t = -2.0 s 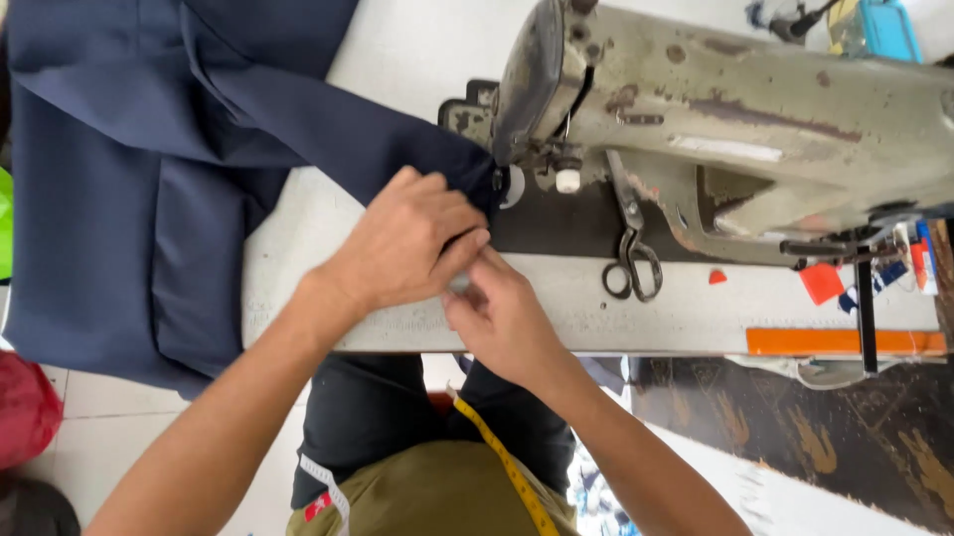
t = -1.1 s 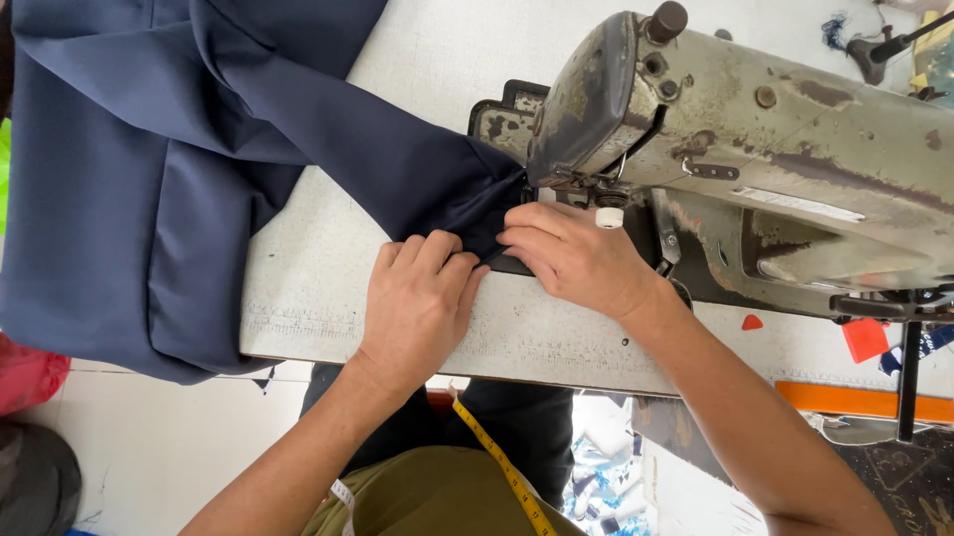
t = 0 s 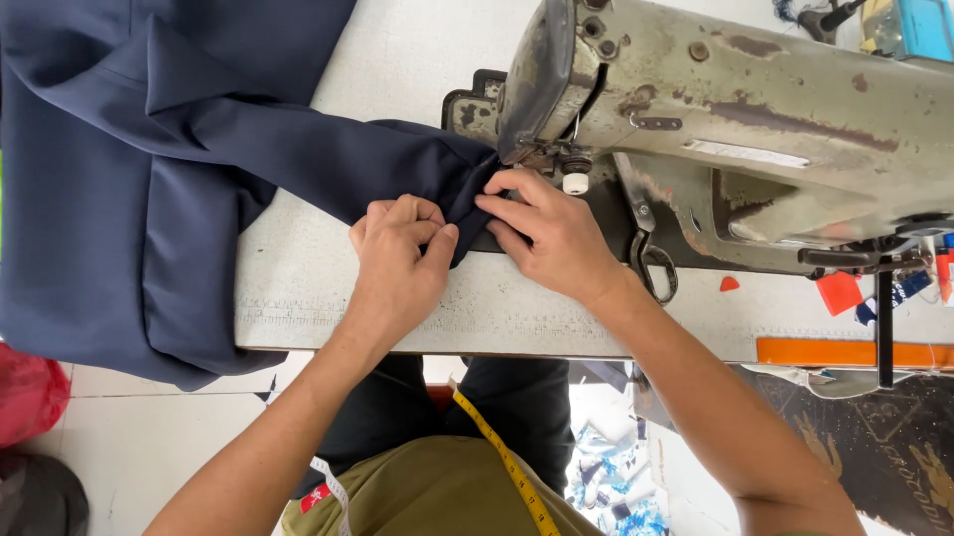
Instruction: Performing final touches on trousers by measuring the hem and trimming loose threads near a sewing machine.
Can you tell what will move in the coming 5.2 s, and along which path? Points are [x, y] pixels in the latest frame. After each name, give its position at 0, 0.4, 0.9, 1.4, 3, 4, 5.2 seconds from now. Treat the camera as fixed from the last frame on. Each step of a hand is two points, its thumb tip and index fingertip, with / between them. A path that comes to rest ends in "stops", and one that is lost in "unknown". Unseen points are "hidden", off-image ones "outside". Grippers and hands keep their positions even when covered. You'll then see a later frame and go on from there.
left hand: [449, 230]/[442, 268] [454, 228]/[443, 254] [465, 233]/[453, 262] [484, 272]/[478, 244] [469, 150]/[449, 163] [474, 211]/[455, 223] [482, 228]/[473, 226]
right hand: [492, 214]/[480, 203] [487, 214]/[480, 209] [488, 225]/[484, 219] [513, 267]/[501, 253] outside [517, 243]/[483, 216] [500, 216]/[521, 216]

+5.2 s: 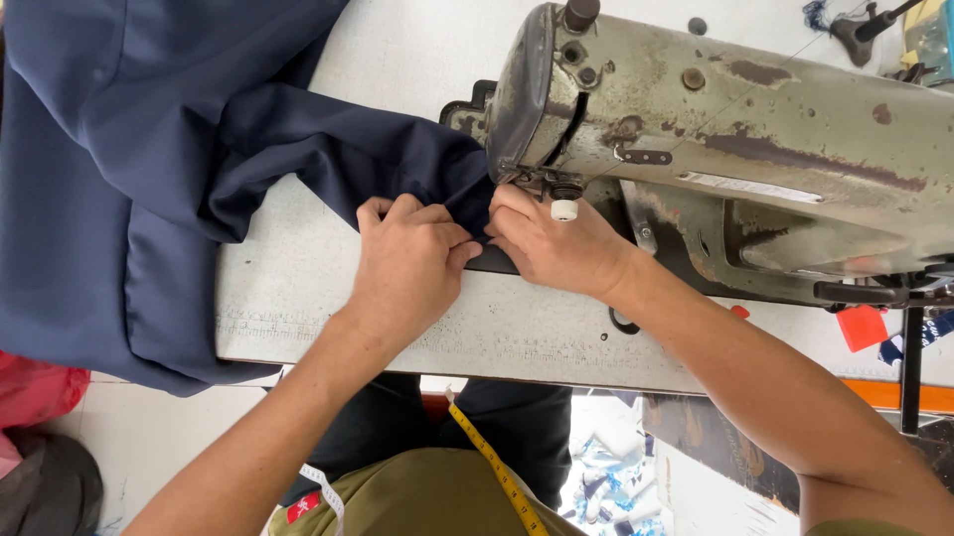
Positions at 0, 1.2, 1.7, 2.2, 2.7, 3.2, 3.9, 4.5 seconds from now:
navy blue trousers: [171, 141] [173, 146] [168, 158] [152, 180] [171, 148] [166, 142] [171, 147] [156, 163]
left hand: [474, 250]/[465, 247] [471, 257]/[463, 253] [474, 254]/[459, 259] [505, 302]/[485, 300] [475, 276]/[474, 241] [466, 225]/[458, 218] [480, 269]/[474, 234] [477, 310]/[471, 278]
right hand: [493, 238]/[514, 240] [495, 243]/[512, 241] [490, 247]/[477, 243] [505, 276]/[506, 282] [498, 280]/[497, 278] [506, 240]/[497, 228] [493, 271]/[496, 267] [488, 308]/[490, 300]

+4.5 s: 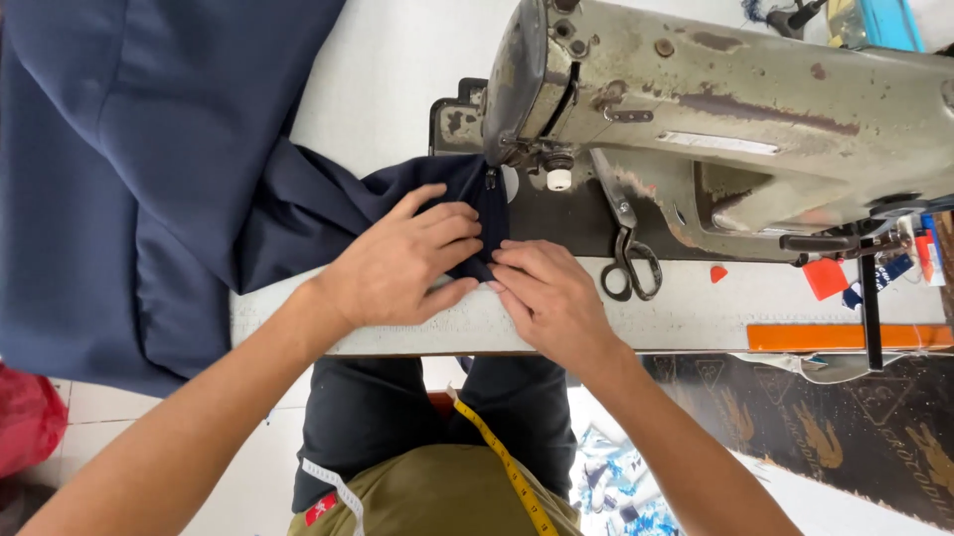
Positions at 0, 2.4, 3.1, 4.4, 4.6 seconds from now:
navy blue trousers: [171, 156] [168, 140] [124, 126] [132, 242] [131, 240]
metal tailor's scissors: [625, 228] [625, 228] [625, 228] [473, 391] [463, 395]
left hand: [482, 279]/[473, 251] [450, 163]/[441, 170] [272, 120]/[285, 134] [390, 368]/[390, 372] [390, 367]/[389, 369]
right hand: [491, 279]/[491, 271] [883, 272]/[882, 243] [432, 204]/[459, 227] [448, 394]/[461, 406] [435, 396]/[446, 407]

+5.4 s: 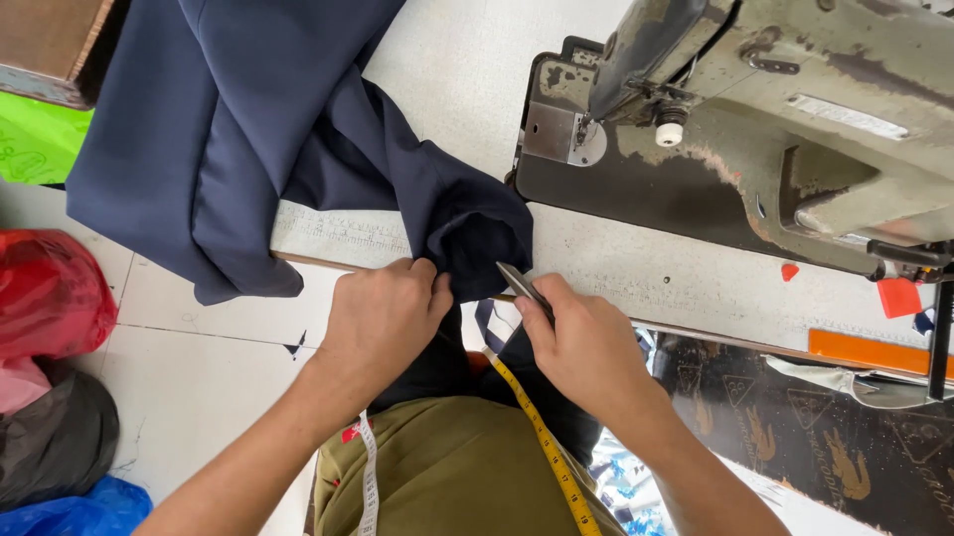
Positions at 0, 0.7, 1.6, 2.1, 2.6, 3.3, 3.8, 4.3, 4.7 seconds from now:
navy blue trousers: [268, 127] [275, 121] [272, 123] [272, 126] [271, 127] [313, 101] [313, 101] [313, 101] [312, 111]
metal tailor's scissors: [544, 308] [598, 354] [585, 338] [553, 319] [556, 335] [722, 234] [725, 250] [722, 231] [753, 253]
left hand: [442, 279]/[417, 297] [519, 257]/[522, 248] [509, 269]/[502, 278] [505, 266]/[501, 275] [485, 260]/[490, 277] outside outside outside outside
right hand: [521, 303]/[536, 313] [575, 354]/[582, 376] [560, 332]/[568, 355] [527, 306]/[539, 314] [528, 323]/[541, 338] [723, 232]/[726, 210] [719, 235]/[742, 214] [685, 232]/[702, 201] [403, 258]/[388, 249]

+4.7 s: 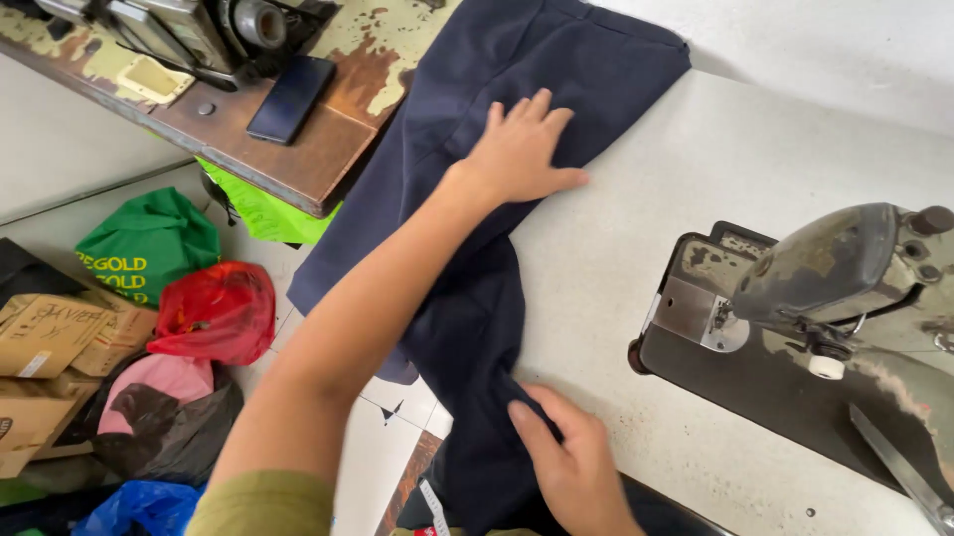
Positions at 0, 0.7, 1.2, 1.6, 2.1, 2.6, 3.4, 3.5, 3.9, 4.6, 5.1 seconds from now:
navy blue trousers: [470, 238] [450, 227] [474, 287] [438, 303] [391, 389] [463, 305] [489, 422] [522, 380] [551, 397] [494, 301] [484, 305]
left hand: [584, 172]/[566, 107] [575, 292]/[563, 214] [430, 142]/[392, 135] [358, 133]/[355, 134] [416, 335]/[362, 375] outside outside/[78, 104] outside/[14, 83] [76, 10]/[106, 121] [293, 306]/[319, 275] [356, 379]/[374, 426]
right hand: [515, 403]/[503, 388] [597, 290]/[630, 241] [596, 264]/[646, 223] [552, 352]/[579, 354] [475, 486]/[472, 460] unknown

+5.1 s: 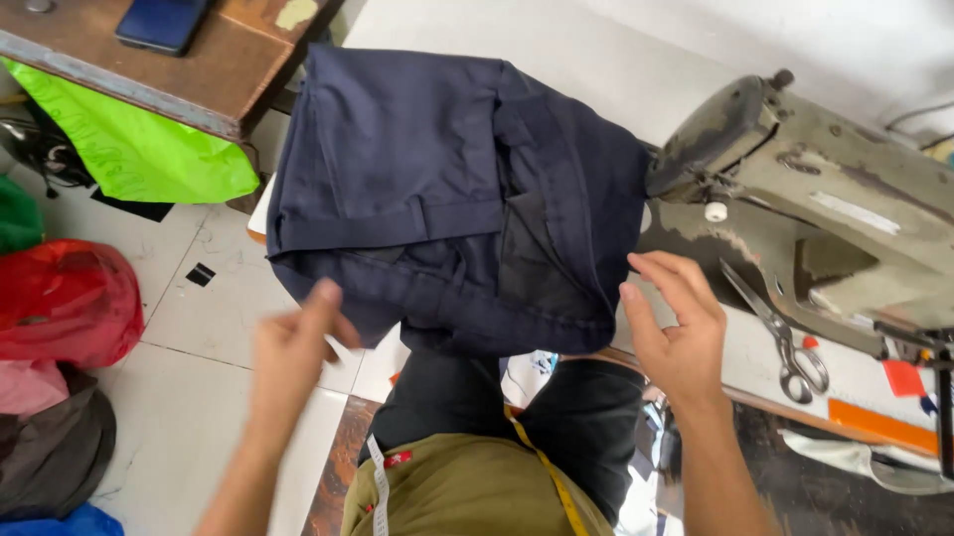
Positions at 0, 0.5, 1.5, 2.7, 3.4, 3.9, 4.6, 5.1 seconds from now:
navy blue trousers: [455, 201] [437, 195] [455, 216] [456, 215] [456, 215] [470, 213] [470, 212] [459, 213]
metal tailor's scissors: [778, 331] [778, 331] [625, 370] [538, 341] [646, 359] [653, 358] [584, 362] [623, 356]
left hand: [333, 284]/[355, 332] [444, 261]/[435, 264] [493, 302]/[489, 306] [488, 322]/[473, 335] [551, 275]/[550, 285] [567, 279]/[566, 291] [576, 280]/[576, 291] [569, 264]/[569, 285]
right hand: [630, 282]/[629, 259] [499, 232]/[488, 205] [619, 364]/[598, 355] [533, 329]/[530, 352] [642, 317]/[630, 325] [645, 325]/[639, 327] [571, 348]/[574, 346] [611, 345]/[613, 347]

